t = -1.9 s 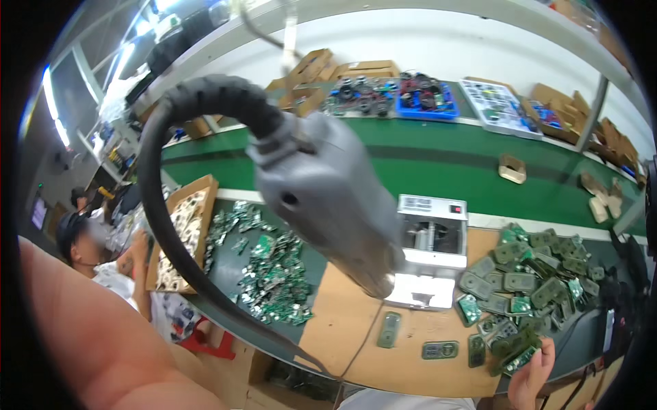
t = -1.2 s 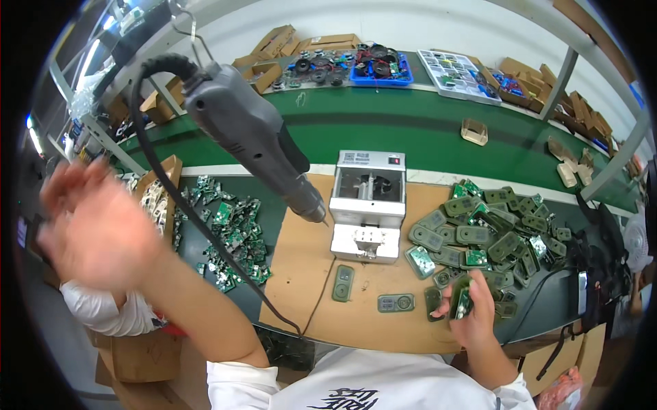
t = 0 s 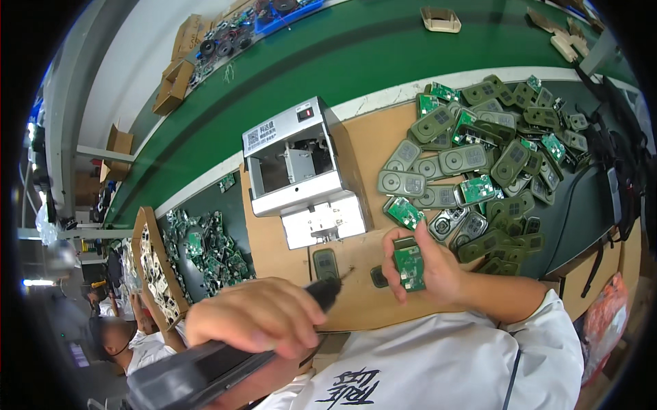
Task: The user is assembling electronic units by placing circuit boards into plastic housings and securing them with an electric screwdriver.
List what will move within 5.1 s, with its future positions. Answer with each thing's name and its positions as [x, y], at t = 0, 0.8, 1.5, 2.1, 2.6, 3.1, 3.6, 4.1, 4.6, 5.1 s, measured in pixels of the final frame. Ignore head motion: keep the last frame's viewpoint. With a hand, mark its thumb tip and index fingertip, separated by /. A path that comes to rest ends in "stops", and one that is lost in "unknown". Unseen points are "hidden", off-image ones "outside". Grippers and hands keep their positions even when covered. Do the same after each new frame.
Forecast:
gray electric screwdriver: [231, 356] [223, 266] [309, 342] [333, 343] [172, 313] [159, 284] [134, 246] stops
olive housing with circuit board: [409, 264] [410, 262] [405, 268] [409, 266] [460, 238] [535, 135] hidden hidden hidden hidden
olive plastic housing: [325, 265] [325, 265] [325, 265] [325, 265] [325, 265] [325, 265] [325, 265] [326, 281] [355, 266] [346, 271]
green circuit board: hidden hidden hidden hidden hidden hidden hidden hidden [304, 270] [350, 291]
left hand: outside/[266, 308] [182, 335]/[256, 214] outside/[341, 334] outside/[356, 332] [141, 374]/[150, 273] [163, 330]/[190, 232] [192, 254]/[199, 237] [259, 288]/[248, 276] [294, 277]/[280, 260] [339, 294]/[335, 286]
right hand: [427, 215]/[393, 253] [424, 218]/[393, 253] [417, 230]/[384, 260] [425, 225]/[392, 257] [456, 209]/[454, 212] [525, 122]/[544, 109] [404, 296]/[398, 277] [351, 283]/[337, 273] [352, 258]/[350, 253] [351, 274]/[340, 259]

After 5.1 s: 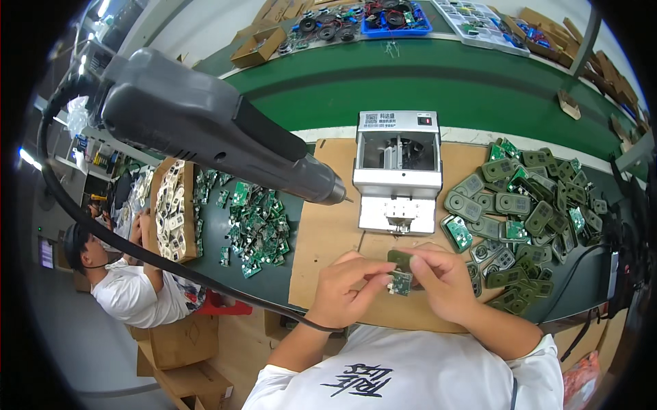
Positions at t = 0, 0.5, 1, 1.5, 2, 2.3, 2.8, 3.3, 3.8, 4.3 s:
gray electric screwdriver: [216, 128] [216, 128] [216, 128] [341, 166] [364, 340] [398, 337] [414, 324] [307, 266] [205, 207] [211, 213]
olive plastic housing: [402, 262] [412, 311] [447, 286] [457, 283] [448, 283] [447, 281] [449, 277] hidden hidden hidden
olive plastic housing: hidden hidden hidden hidden hidden hidden hidden hidden [531, 252] [489, 271]
green circuit board: [400, 282] [411, 316] [448, 297] [457, 286] [446, 289] [443, 286] [445, 280] hidden hidden hidden
left hand: [388, 282]/[390, 273] [402, 315]/[404, 292] [312, 298]/[279, 234] [415, 190]/[403, 187] outside/[426, 343] outside/[443, 330] [395, 404]/[440, 318] [300, 318]/[337, 251] [243, 225]/[264, 194] [282, 236]/[277, 221]
right hand: [409, 265]/[398, 251] [410, 323]/[411, 298] [459, 293]/[457, 273] [472, 255]/[448, 262] [472, 251]/[430, 277] [469, 252]/[427, 276] [473, 250]/[433, 266] [578, 205]/[589, 189] [540, 263]/[544, 247] [508, 276]/[480, 246]

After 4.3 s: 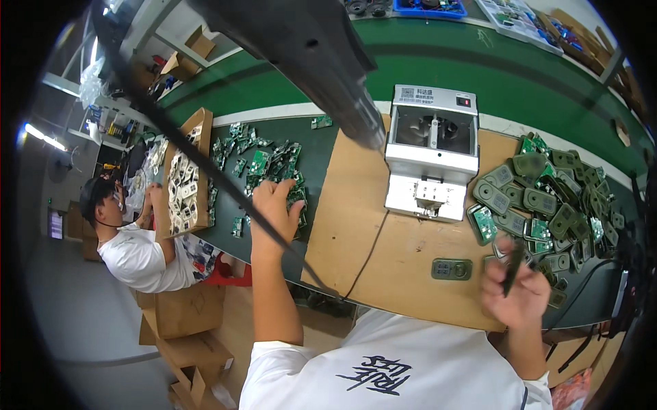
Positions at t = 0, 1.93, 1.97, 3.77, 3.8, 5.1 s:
gray electric screwdriver: [303, 51] [303, 51] [303, 51] [349, 333] [353, 333] [234, 148]
olive plastic housing: [512, 269] [447, 304] [448, 303] [464, 279] [464, 279] hidden
green circuit board: hidden [448, 307] [449, 307] [462, 283] [462, 284] hidden
left hand: [301, 209]/[297, 192] [440, 310]/[438, 295] [440, 304]/[434, 293] [455, 356]/[468, 339] [458, 354]/[470, 338] [351, 242]/[345, 231]
right hand: [531, 277]/[506, 241] [443, 327]/[457, 303] [445, 327]/[458, 302] [491, 247]/[445, 274] [491, 247]/[447, 273] [553, 206]/[574, 189]

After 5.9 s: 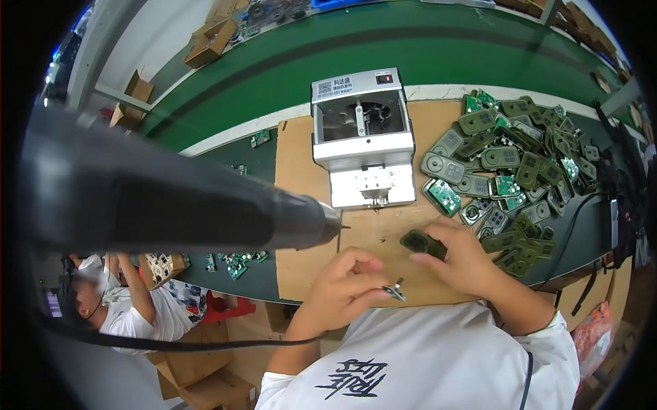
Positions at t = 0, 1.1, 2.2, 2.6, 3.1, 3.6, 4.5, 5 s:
gray electric screwdriver: [169, 200] [169, 200] [169, 200] [169, 200] [169, 200] [263, 153] [295, 329] [326, 335]
olive plastic housing: [423, 244] [415, 272] [436, 268] [436, 278] [467, 231] [473, 238] [441, 247] [438, 248]
green circuit board: [394, 292] [411, 277] [431, 283] [435, 292] [464, 234] [466, 241] [433, 252] [431, 252]
left hand: [383, 291]/[384, 279] [405, 286]/[397, 270] [423, 274]/[422, 249] [426, 280]/[425, 263] [88, 204]/[154, 91] [292, 159]/[341, 135] outside/[422, 312] outside/[426, 316]
right hand: [419, 261]/[420, 235] [418, 288]/[408, 262] [438, 284]/[435, 254] [441, 280]/[441, 261] [472, 208]/[452, 203] [481, 204]/[444, 213] [451, 208]/[412, 242] [446, 212]/[409, 243]

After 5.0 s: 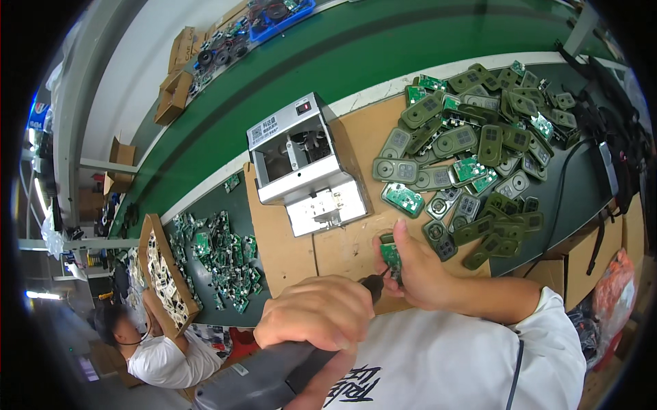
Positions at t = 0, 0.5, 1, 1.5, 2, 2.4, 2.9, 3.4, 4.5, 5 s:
gray electric screwdriver: [287, 354] [267, 321] [181, 281] [185, 295] [150, 311] [150, 311] [150, 311] [150, 311] [150, 311] [137, 276]
olive plastic housing: [391, 257] [390, 256] [438, 226] [467, 108] hidden hidden hidden hidden hidden hidden
olive plastic housing: [439, 239] [439, 239] [439, 239] [439, 239] [438, 230] [429, 240] [417, 249] [386, 262] [398, 315] [421, 270]
green circuit board: hidden hidden hidden hidden hidden [252, 244] [252, 261] [387, 282] [399, 319] [429, 272]
left hand: outside/[335, 339] [261, 390]/[308, 288] [171, 306]/[180, 239] [193, 317]/[190, 255] [142, 316]/[141, 240] [253, 251]/[246, 241] [247, 266]/[243, 246] [372, 295]/[357, 282] [391, 323]/[387, 303] [112, 345]/[124, 206]
right hand: [401, 217]/[373, 254] [397, 217]/[375, 246] [434, 212]/[422, 206] [461, 114]/[480, 90] [441, 248]/[448, 224] [434, 253]/[437, 232] [402, 259]/[407, 245] [394, 264]/[386, 245] [400, 326]/[402, 307] [425, 246]/[411, 256]

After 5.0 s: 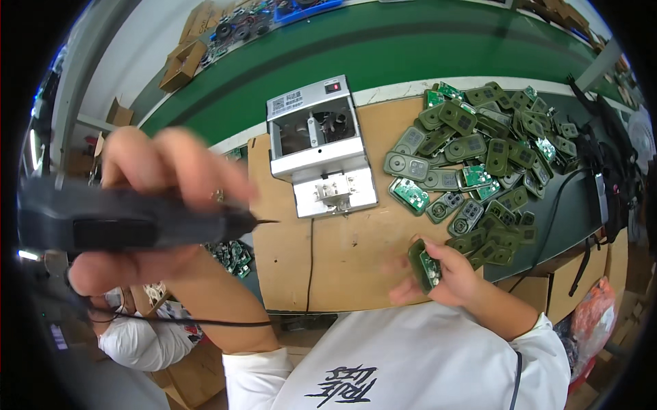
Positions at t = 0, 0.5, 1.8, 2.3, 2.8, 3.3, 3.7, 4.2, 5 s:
gray electric screwdriver: [139, 217] [251, 263] [300, 333] [306, 330] [307, 336] [317, 337] [325, 328] [172, 255] [179, 268]
olive plastic housing: [423, 265] [410, 258] [402, 260] [403, 259] [398, 261] [399, 261] [402, 258] [426, 238] hidden
green circuit board: [430, 269] [410, 262] [403, 262] [403, 262] [399, 267] [398, 266] [402, 263] hidden hidden
left hand: [86, 308]/[138, 135] [221, 332]/[297, 250] outside/[310, 364] [325, 392]/[314, 355] [363, 370]/[347, 343] [360, 383]/[355, 343] [338, 388]/[353, 326] [126, 319]/[169, 195] [156, 325]/[178, 222]
right hand: [430, 243]/[415, 251] [421, 221]/[391, 249] [383, 256]/[385, 254] [388, 247]/[386, 252] [412, 220]/[381, 256] [413, 226]/[383, 256] [417, 223]/[386, 251] [433, 208]/[421, 210] [452, 186]/[472, 173]

